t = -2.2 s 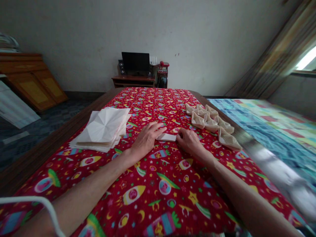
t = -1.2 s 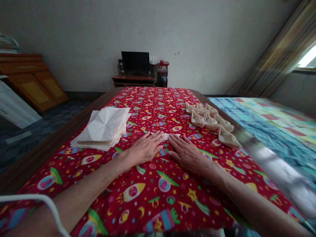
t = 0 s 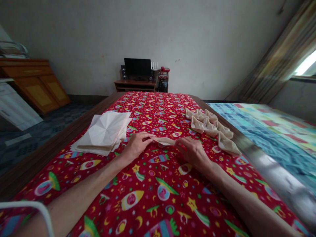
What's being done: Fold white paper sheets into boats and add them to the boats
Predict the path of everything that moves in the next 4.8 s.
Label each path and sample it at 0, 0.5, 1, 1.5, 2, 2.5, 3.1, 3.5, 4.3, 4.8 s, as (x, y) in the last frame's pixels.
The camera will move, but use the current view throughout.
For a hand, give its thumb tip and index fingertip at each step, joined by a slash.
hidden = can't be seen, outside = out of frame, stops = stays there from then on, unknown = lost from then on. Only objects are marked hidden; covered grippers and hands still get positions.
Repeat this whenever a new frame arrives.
white folded paper boat: (164, 141) (165, 143) (167, 145) (167, 147) (166, 147) (169, 141) (170, 144) (170, 143) (170, 144) (173, 150)
left hand: (153, 140)/(156, 137) (159, 138)/(161, 136) (160, 138)/(164, 136) (161, 139)/(165, 137) (160, 139)/(163, 137) (167, 140)/(166, 136) (166, 141)/(164, 139) (168, 143)/(166, 141) (167, 144)/(167, 143) (169, 145)/(171, 144)
right hand: (178, 145)/(176, 147) (176, 146)/(176, 149) (172, 143)/(171, 143) (173, 146)/(172, 148) (171, 145)/(173, 149) (174, 142)/(172, 144) (173, 144)/(172, 148) (174, 143)/(172, 146) (174, 142)/(172, 146) (167, 150)/(169, 156)

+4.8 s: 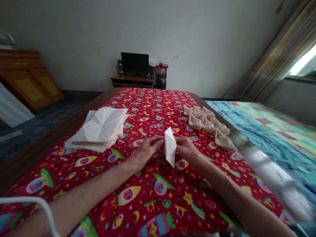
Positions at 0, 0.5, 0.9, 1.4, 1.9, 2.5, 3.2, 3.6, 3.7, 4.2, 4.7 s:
white folded paper boat: (170, 146) (168, 146) (164, 144) (165, 142) (165, 144) (166, 145) (165, 146) (164, 147) (164, 147) (168, 144) (226, 132)
left hand: (167, 141)/(169, 140) (167, 142)/(168, 138) (166, 143)/(163, 134) (162, 140)/(159, 130) (166, 143)/(161, 133) (162, 143)/(163, 134) (161, 142)/(163, 134) (162, 143)/(161, 142) (162, 143)/(164, 143) (163, 147)/(167, 143) (158, 146)/(165, 146)
right hand: (164, 146)/(166, 152) (164, 145)/(168, 150) (169, 141)/(169, 147) (171, 140)/(172, 147) (169, 142)/(170, 148) (168, 144)/(169, 150) (168, 144)/(167, 147) (166, 145)/(167, 150) (166, 145)/(167, 151) (167, 143)/(167, 147) (228, 132)/(228, 135)

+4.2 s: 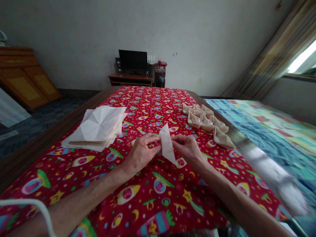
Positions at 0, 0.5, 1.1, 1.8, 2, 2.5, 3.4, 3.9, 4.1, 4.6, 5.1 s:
white folded paper boat: (166, 143) (224, 129) (226, 131) (223, 132) (222, 133) (223, 132) stops
left hand: (162, 145)/(166, 141) (157, 144)/(163, 144) (182, 141)/(191, 143) (215, 135)/(216, 134) (214, 135)/(216, 134) (218, 136)/(218, 133) (217, 135)/(218, 137) (217, 136)/(218, 137) (216, 136)/(217, 135) (225, 149)/(233, 150) (230, 150)/(237, 152)
right hand: (166, 141)/(166, 145) (226, 130)/(227, 133) (234, 131)/(234, 136) (227, 134)/(228, 137) (227, 134)/(228, 138) (228, 134)/(229, 137) (229, 130)/(232, 136) (229, 130)/(230, 136) stops

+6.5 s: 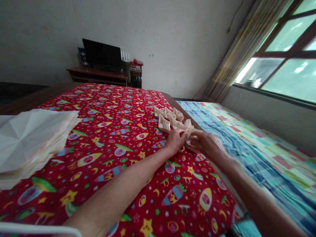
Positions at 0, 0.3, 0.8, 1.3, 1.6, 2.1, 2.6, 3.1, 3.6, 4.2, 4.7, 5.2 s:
left hand: (186, 132)/(188, 137) (186, 133)/(188, 138) (188, 133)/(187, 136) (188, 131)/(188, 136) (189, 135)/(189, 139) (186, 137)/(188, 138) (185, 131)/(186, 131) (181, 127)/(182, 128) (178, 127)/(179, 129) (175, 127)/(180, 127) (159, 123)/(164, 123) (146, 134)/(152, 135)
right hand: (194, 142)/(192, 141) (195, 140)/(197, 145) (195, 142)/(196, 148) (193, 143)/(197, 148) (193, 143)/(194, 146) (200, 131)/(199, 131) (194, 132)/(190, 131) (191, 131)/(188, 130) (192, 131)/(188, 129) (194, 128)/(192, 124) (194, 152)/(194, 140) (191, 146)/(190, 143)

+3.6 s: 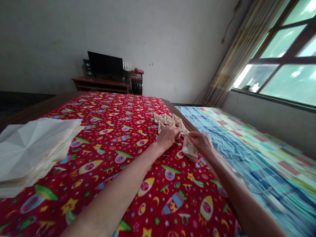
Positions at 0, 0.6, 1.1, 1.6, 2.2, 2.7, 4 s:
left hand: (177, 133)/(179, 135) (174, 133)/(179, 133) (158, 130)/(164, 130) (146, 141)/(152, 142) (138, 143)/(144, 145) (121, 149)/(127, 151) (10, 179)/(33, 170)
right hand: (191, 137)/(187, 135) (193, 134)/(191, 130) (193, 159)/(193, 146) (190, 152)/(189, 149) (199, 147)/(197, 144) (187, 155)/(190, 164) (167, 174)/(174, 183)

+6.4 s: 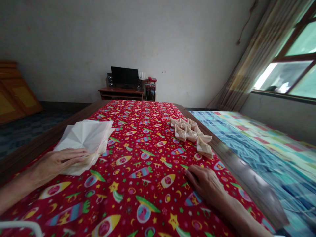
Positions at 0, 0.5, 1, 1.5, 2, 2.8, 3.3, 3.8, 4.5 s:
right hand: (186, 172)/(192, 181) (185, 172)/(192, 181) (185, 172)/(192, 181) (185, 173)/(193, 182) (186, 175)/(192, 182) (185, 175)/(191, 181) (186, 176)/(189, 177) (187, 176)/(188, 176) (188, 175)/(188, 174)

